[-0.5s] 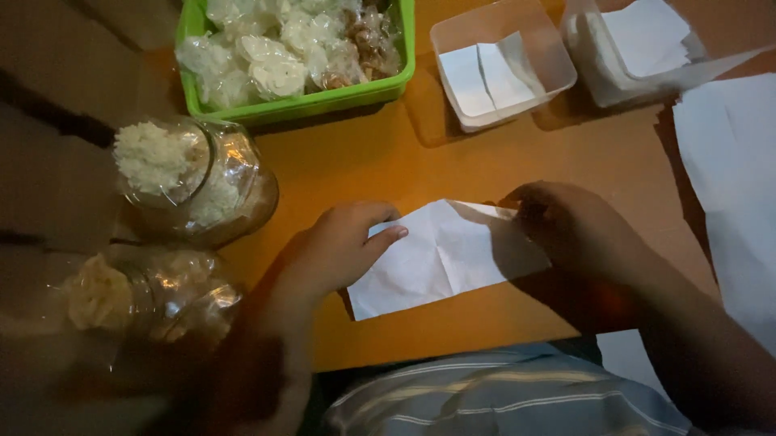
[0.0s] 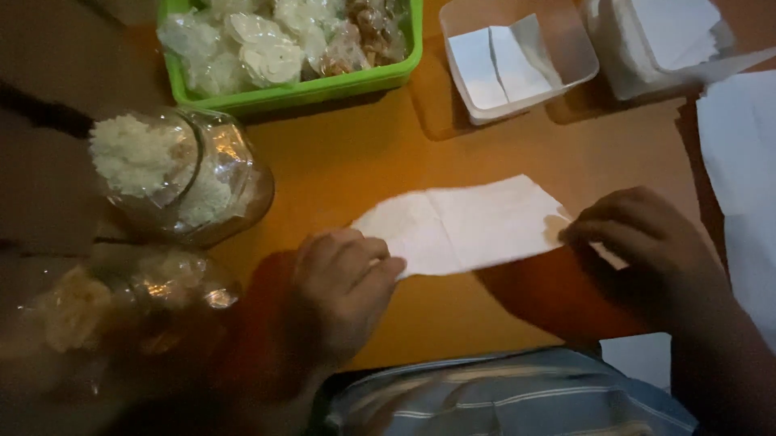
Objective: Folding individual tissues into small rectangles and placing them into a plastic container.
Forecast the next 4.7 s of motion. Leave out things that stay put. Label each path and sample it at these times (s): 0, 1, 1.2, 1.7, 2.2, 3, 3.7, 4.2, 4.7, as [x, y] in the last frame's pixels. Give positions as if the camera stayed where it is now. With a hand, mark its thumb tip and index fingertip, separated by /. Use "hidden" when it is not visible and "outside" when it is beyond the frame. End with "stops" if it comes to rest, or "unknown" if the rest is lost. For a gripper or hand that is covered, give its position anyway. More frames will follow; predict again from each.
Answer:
white tissue: [451, 230] [469, 250] [472, 247] [469, 249] [467, 248] [467, 250] [465, 231] [465, 223] [462, 222]
left hand: [401, 261]/[398, 265] [475, 288]/[465, 228] [474, 290]/[466, 229] [453, 274]/[435, 217] [395, 278]/[364, 222] [396, 327]/[388, 288] [369, 267]/[361, 266] [368, 247]/[361, 239] [365, 238]/[352, 226]
right hand: [570, 250]/[568, 234] [484, 297]/[489, 230] [478, 290]/[474, 217] [481, 282]/[485, 218] [536, 271]/[558, 197] [573, 305]/[555, 258] [561, 253]/[552, 225] [557, 214]/[579, 239] [549, 223]/[556, 185]

